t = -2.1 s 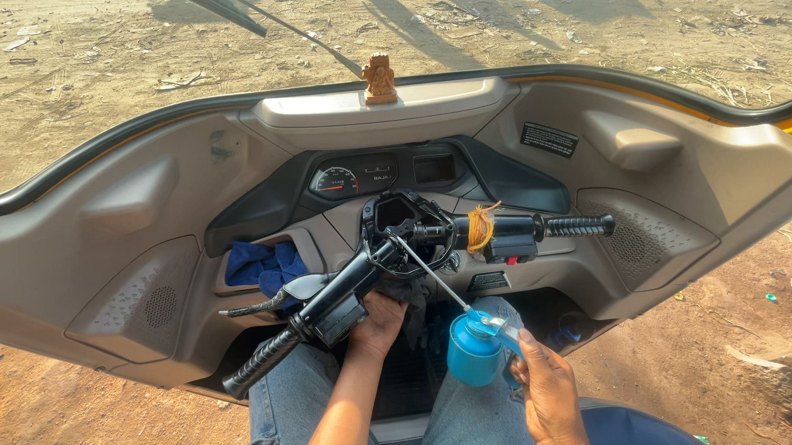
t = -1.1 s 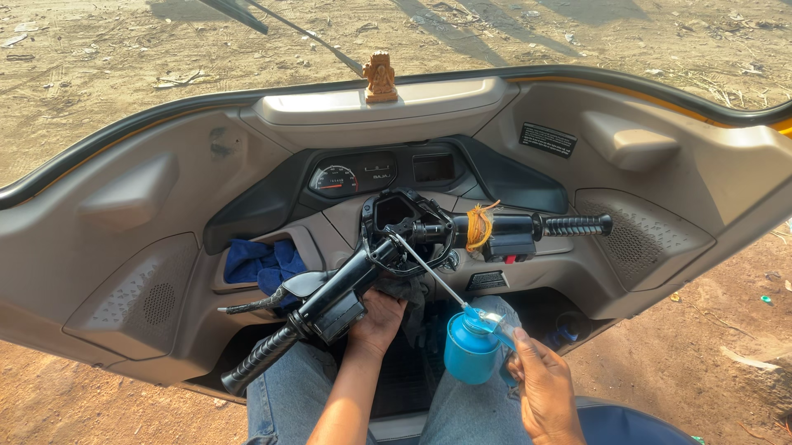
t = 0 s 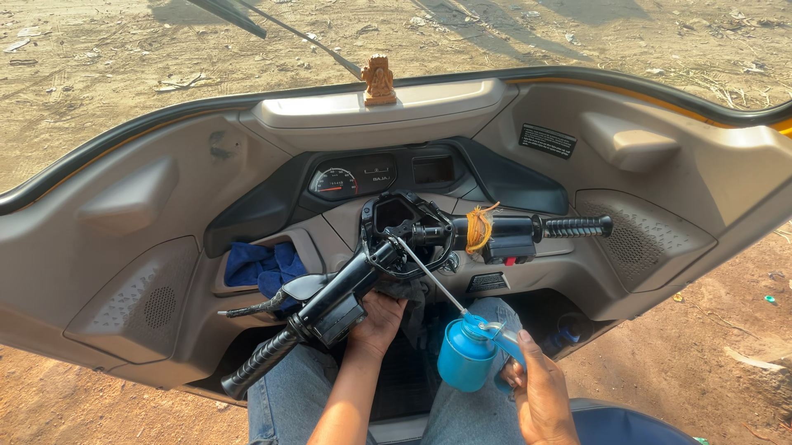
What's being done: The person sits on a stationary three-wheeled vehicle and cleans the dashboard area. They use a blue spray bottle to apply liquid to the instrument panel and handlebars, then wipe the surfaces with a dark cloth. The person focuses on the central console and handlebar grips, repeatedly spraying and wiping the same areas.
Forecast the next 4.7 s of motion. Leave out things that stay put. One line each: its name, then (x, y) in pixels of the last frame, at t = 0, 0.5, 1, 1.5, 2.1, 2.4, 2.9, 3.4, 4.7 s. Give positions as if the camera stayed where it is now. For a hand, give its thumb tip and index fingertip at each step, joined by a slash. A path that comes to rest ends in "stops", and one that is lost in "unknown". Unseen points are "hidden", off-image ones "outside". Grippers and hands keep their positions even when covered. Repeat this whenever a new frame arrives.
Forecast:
left hand: (352, 270)/(377, 260) (353, 272)/(375, 261) (354, 270)/(375, 261) (353, 273)/(373, 264) (357, 270)/(375, 262) (362, 271)/(374, 261) (364, 274)/(375, 265) (363, 267)/(380, 256) (375, 276)/(384, 265)
right hand: (527, 334)/(515, 359) (527, 335)/(515, 359) (529, 334)/(517, 356) (530, 334)/(517, 354) (535, 340)/(522, 357) (548, 347)/(528, 361) (546, 347)/(533, 363) (538, 347)/(525, 360) (530, 345)/(514, 363)

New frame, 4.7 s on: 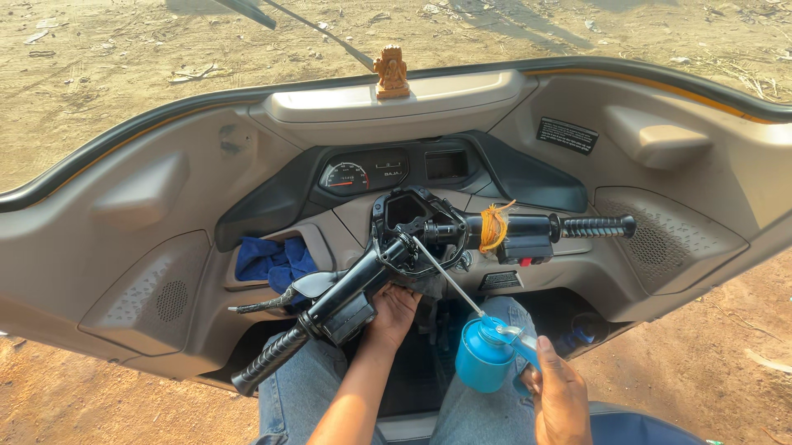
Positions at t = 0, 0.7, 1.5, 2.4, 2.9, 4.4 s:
blue oil can with long spout: (484, 355) (494, 354) (490, 347) (489, 341) stops
right hand: (546, 343)/(528, 361) (551, 340)/(526, 353) (547, 328)/(525, 347) (545, 319)/(527, 342) (541, 319)/(523, 336) (540, 318)/(519, 330)

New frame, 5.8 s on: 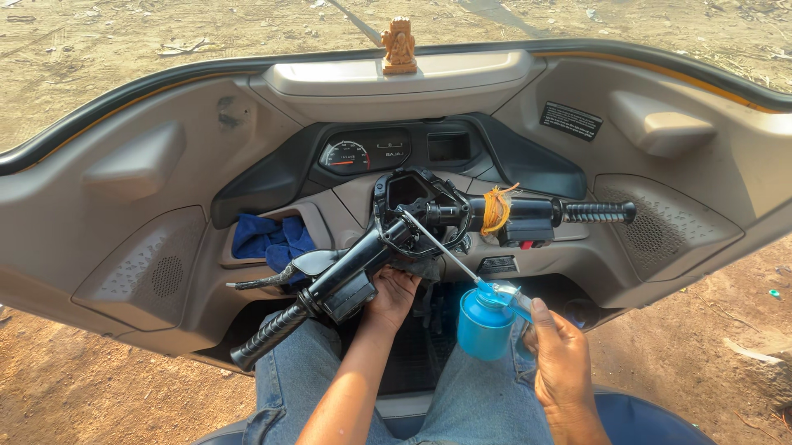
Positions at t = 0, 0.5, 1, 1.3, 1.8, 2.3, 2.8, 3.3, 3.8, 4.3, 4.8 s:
blue oil can with long spout: (484, 323) (488, 330) (483, 326) (486, 328) (487, 341) (608, 358) (666, 430) (668, 432) (700, 438) (698, 444) (698, 444)
left hand: (381, 248)/(395, 244) (379, 245)/(393, 243) (379, 246)/(392, 244) (377, 245)/(390, 246) (379, 247)/(395, 245) (377, 247)/(393, 242) (371, 244)/(388, 241) stops
right hand: (538, 305)/(521, 321) (544, 312)/(527, 325) (539, 310)/(522, 321) (542, 313)/(529, 326) (560, 325)/(553, 346) (731, 386)/(675, 381) (775, 403)/(728, 403) (781, 405)/(741, 406) outside (782, 423)/(760, 425) (779, 403)/(768, 407)

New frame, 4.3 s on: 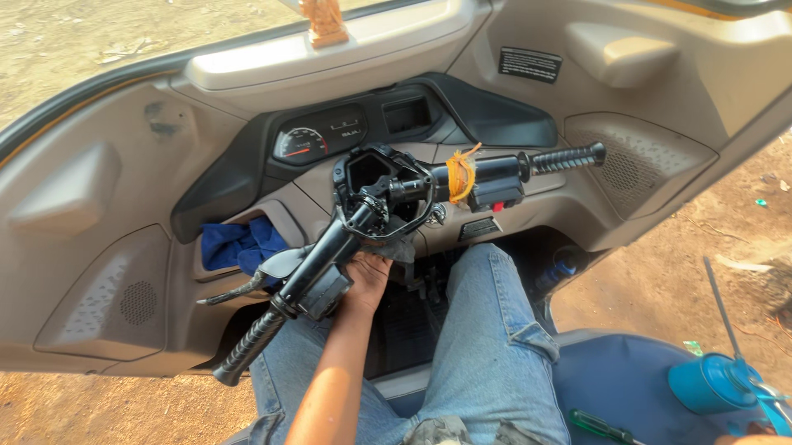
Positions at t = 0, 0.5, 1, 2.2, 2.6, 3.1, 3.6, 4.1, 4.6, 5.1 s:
dark grey cloth: (395, 252) (392, 259) (403, 267) (404, 275) (403, 270) (403, 271) (386, 263) (395, 291) (415, 289) (403, 278)
left hand: (345, 235)/(363, 225) (347, 236)/(367, 228) (349, 242)/(372, 232) (348, 260)/(359, 261) (339, 251)/(358, 242) (342, 250)/(362, 238) (345, 255)/(359, 249) (347, 254)/(360, 243) (351, 254)/(368, 239) (344, 254)/(357, 236)
right hand: (785, 354)/(763, 358) (780, 334)/(770, 339) (737, 324)/(745, 321) (420, 261)/(421, 242) (408, 266)/(401, 261) (404, 240)/(395, 237) (395, 267)/(379, 235) (382, 273)/(377, 257) (411, 259)/(406, 237) (395, 243)/(397, 226)

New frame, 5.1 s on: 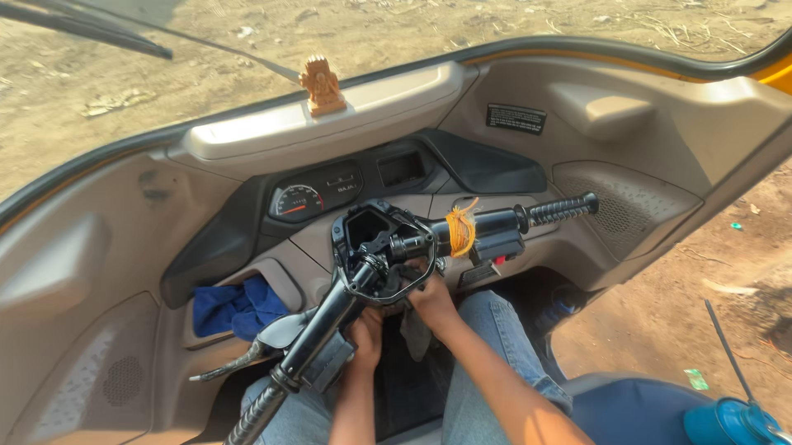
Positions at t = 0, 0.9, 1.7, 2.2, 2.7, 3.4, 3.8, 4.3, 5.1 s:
dark grey cloth: (412, 319) (392, 329) (395, 344) (419, 303) (402, 334) (415, 327) (416, 327) (399, 314) (417, 340)
left hand: (350, 298)/(362, 278) (359, 312)/(366, 301) (335, 318)/(341, 310) (391, 374)/(377, 342) (283, 390)/(282, 366) (269, 375)/(266, 353) (265, 379)/(263, 358) (266, 373)/(261, 356) (288, 370)/(264, 357)
right hand: (401, 283)/(402, 266) (400, 326)/(398, 312) (415, 334)/(405, 332) (409, 311)/(420, 312) (400, 307)/(400, 302) (401, 304)/(396, 289) (398, 301)/(397, 288) (395, 302)/(400, 299) (421, 304)/(416, 295)

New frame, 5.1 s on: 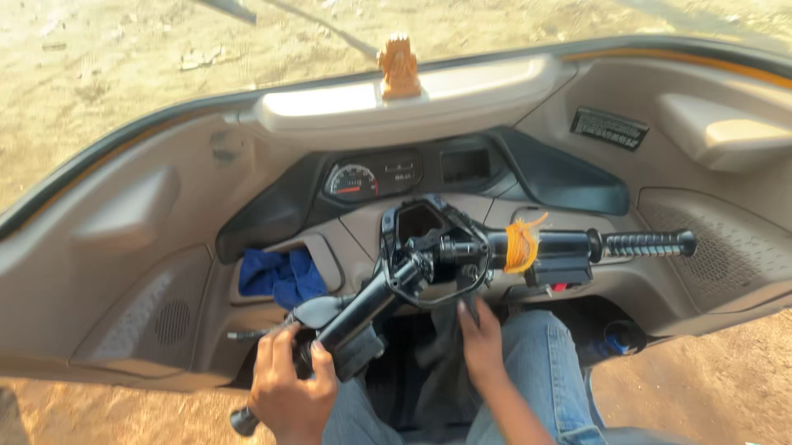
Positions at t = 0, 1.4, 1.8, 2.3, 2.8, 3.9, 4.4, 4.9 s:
dark grey cloth: (445, 346) (449, 318) (438, 320) (455, 333) (443, 333) (443, 332) (437, 337) (461, 339)
left hand: (315, 346)/(295, 327) (309, 343)/(295, 331) (309, 340)/(294, 327) (306, 334)/(295, 322) (342, 257)/(330, 244) (339, 267)/(338, 262) (325, 264)/(336, 258) (321, 263)/(337, 260)
right hand: (457, 311)/(453, 300) (447, 291)/(441, 271) (443, 299)/(439, 273) (449, 286)/(447, 267) (440, 300)/(432, 275) (434, 283)/(430, 266) (437, 293)/(436, 263) (441, 274)/(443, 248)

